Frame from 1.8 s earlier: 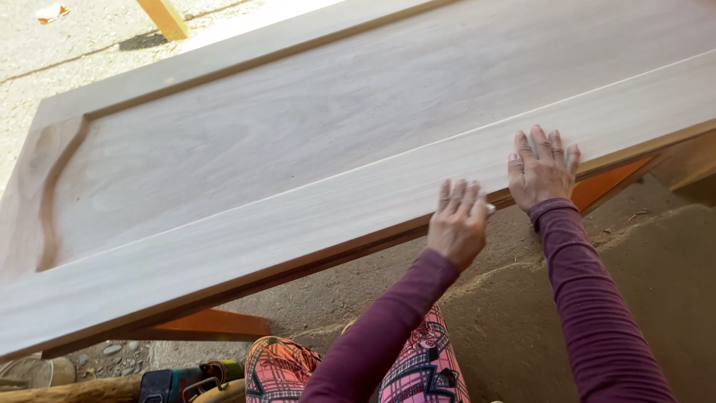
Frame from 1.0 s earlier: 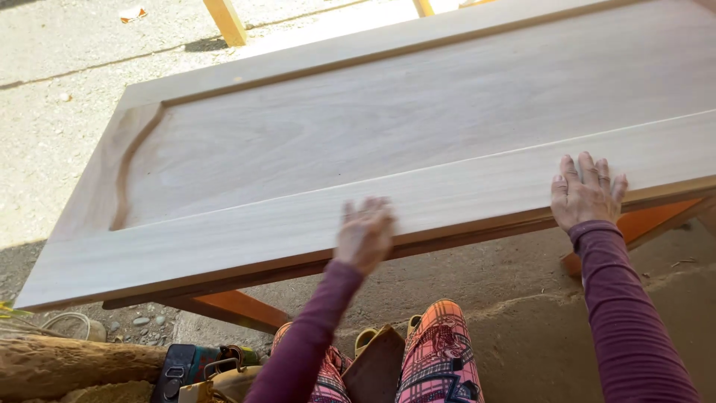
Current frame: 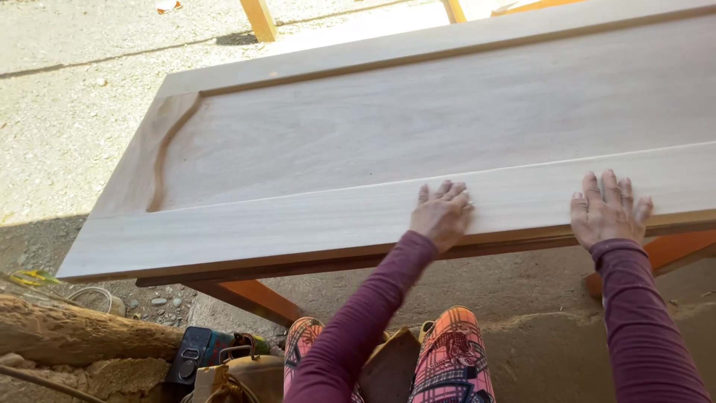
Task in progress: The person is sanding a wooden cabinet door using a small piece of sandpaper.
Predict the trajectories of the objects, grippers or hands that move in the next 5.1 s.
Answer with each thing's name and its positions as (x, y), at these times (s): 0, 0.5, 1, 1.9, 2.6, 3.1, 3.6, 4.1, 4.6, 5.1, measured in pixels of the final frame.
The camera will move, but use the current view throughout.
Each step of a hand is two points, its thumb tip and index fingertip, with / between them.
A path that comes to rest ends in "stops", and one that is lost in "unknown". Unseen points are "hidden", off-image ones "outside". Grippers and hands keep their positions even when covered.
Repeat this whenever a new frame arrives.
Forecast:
small piece of sandpaper: (469, 207) (450, 202) (420, 206) (364, 213) (365, 223) (285, 158) (356, 232) (325, 215) (284, 208) (293, 198)
left hand: (471, 209)/(464, 191) (447, 202)/(440, 191) (424, 206)/(422, 195) (354, 216)/(362, 207) (354, 226)/(348, 210) (305, 181)/(300, 184) (350, 239)/(345, 237) (331, 218)/(330, 221) (282, 210)/(279, 217) (302, 204)/(300, 202)
right hand: (576, 192)/(592, 169) (560, 194)/(581, 169) (504, 196)/(522, 166) (369, 228)/(370, 203) (377, 211)/(389, 228) (407, 189)/(385, 208) (366, 242)/(359, 213) (412, 214)/(420, 185) (489, 187)/(510, 159) (482, 188)/(497, 167)

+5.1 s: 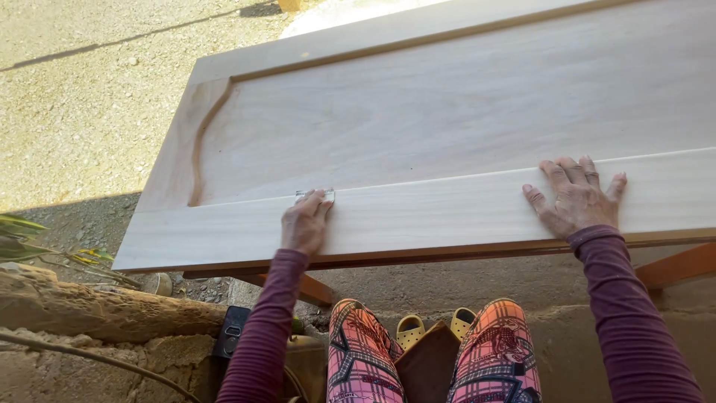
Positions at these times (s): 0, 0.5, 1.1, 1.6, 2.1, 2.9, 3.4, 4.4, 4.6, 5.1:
small piece of sandpaper: (322, 196) (451, 187) (465, 180) (457, 192) (273, 199) (288, 195) (240, 206) (222, 210) (247, 204) (315, 186)
left hand: (332, 202)/(330, 200) (446, 192)/(450, 186) (458, 191)/(459, 178) (456, 197)/(460, 191) (279, 197)/(279, 196) (287, 200)/(287, 195) (243, 214)/(240, 215) (220, 206)/(217, 213) (209, 192)/(206, 203) (321, 188)/(320, 192)
right hand: (527, 190)/(545, 165) (528, 188)/(547, 166) (531, 188)/(548, 164) (532, 188)/(547, 165) (538, 189)/(555, 166) (551, 186)/(569, 172) (546, 183)/(563, 170) (557, 184)/(570, 167) (562, 181)/(575, 170) (564, 181)/(576, 170)

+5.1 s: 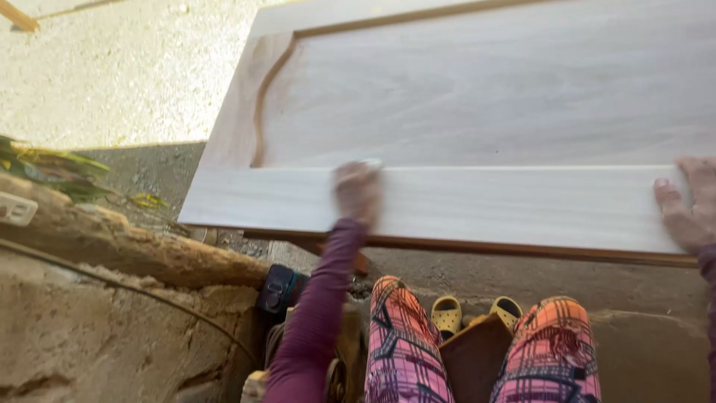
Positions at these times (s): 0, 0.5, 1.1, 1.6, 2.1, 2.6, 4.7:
small piece of sandpaper: (371, 166) (346, 181) (379, 176) (556, 172) (515, 207) (314, 207) (367, 242)
left hand: (379, 168)/(375, 173) (354, 186)/(350, 187) (383, 181)/(382, 182) (552, 174)/(544, 189) (511, 216)/(501, 200) (320, 211)/(318, 212) (356, 231)/(369, 230)
right hand: (660, 188)/(677, 176) (645, 192)/(666, 168) (670, 196)/(712, 171) (686, 192)/outside (655, 194)/(708, 170) (541, 190)/(582, 161) (500, 190)/(507, 178)

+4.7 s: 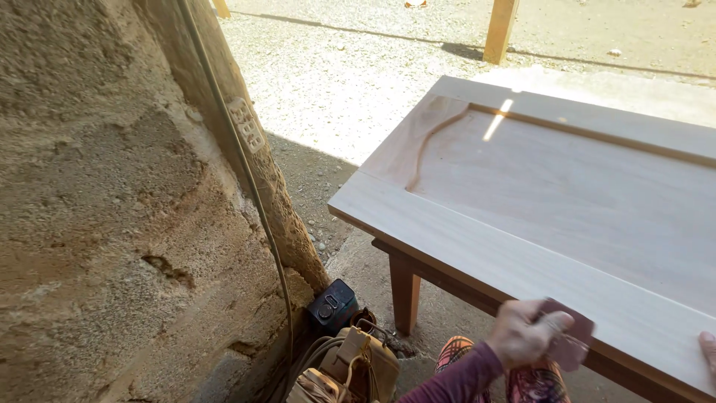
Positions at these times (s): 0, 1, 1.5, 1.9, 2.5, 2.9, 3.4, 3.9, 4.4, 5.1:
small piece of sandpaper: (566, 334) (633, 352) (664, 360) (572, 308) (460, 243) (570, 304) (384, 184) (440, 223) (436, 231) (582, 298)
left hand: (564, 318)/(568, 322) (612, 292)/(591, 298) (376, 190)/(362, 187) (364, 177)/(349, 173) (362, 176)/(354, 171) (357, 177)/(350, 171) (349, 187)/(345, 166) (357, 195)/(361, 181) (353, 196)/(355, 185) (383, 191)/(367, 179)
right hand: (675, 347)/(674, 336) (663, 296)/(660, 305) (662, 303)/(644, 317) (627, 318)/(641, 341) (431, 207)/(449, 217) (535, 256)/(549, 271) (353, 155)/(370, 164) (411, 187)/(422, 195) (411, 194)/(426, 204) (539, 256)/(560, 268)

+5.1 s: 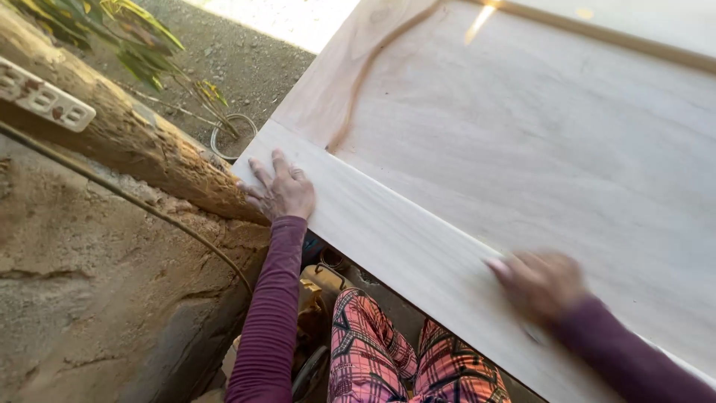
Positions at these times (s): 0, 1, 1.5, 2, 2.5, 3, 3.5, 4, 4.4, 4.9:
small piece of sandpaper: (534, 332) (488, 259) (483, 234) (457, 217) (501, 247) (554, 283) (409, 164) (554, 267) (433, 169) (489, 226)
left hand: (295, 166)/(275, 149) (287, 166)/(275, 151) (297, 171)/(283, 154) (292, 177)/(282, 156) (295, 176)/(291, 153) (288, 182)/(285, 163) (293, 179)/(292, 160) (294, 179)/(290, 159) (302, 173)/(292, 156) (302, 176)/(293, 157)
right hand: (490, 265)/(517, 282) (446, 206)/(470, 222) (447, 181)/(465, 197) (423, 167)/(443, 181) (342, 148)/(361, 155) (508, 223)/(524, 232) (368, 132)/(393, 141) (507, 217)/(525, 228) (397, 129)/(420, 142) (447, 179)/(468, 192)

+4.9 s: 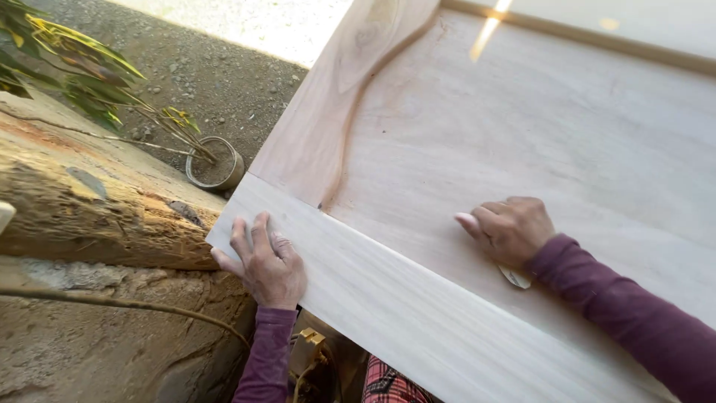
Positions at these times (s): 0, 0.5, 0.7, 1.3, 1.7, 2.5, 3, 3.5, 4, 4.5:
small piece of sandpaper: (515, 275) (427, 218) (446, 246) (409, 255) (331, 208) (444, 269) (505, 312) (535, 340) (572, 374) outside
left hand: (278, 233)/(263, 212) (272, 236)/(260, 217) (270, 235)/(257, 217) (273, 241)/(261, 220) (275, 231)/(265, 215) (273, 236)/(260, 216) (279, 240)/(268, 222) (276, 237)/(267, 218) (509, 348)/(509, 334) outside
right hand: (456, 218)/(482, 231) (379, 168)/(408, 180) (382, 196)/(412, 206) (343, 207)/(355, 211) (290, 166)/(314, 175) (385, 219)/(413, 226) (437, 258)/(462, 266) (408, 166)/(421, 209) (470, 248)/(464, 240) (677, 389)/(677, 354)

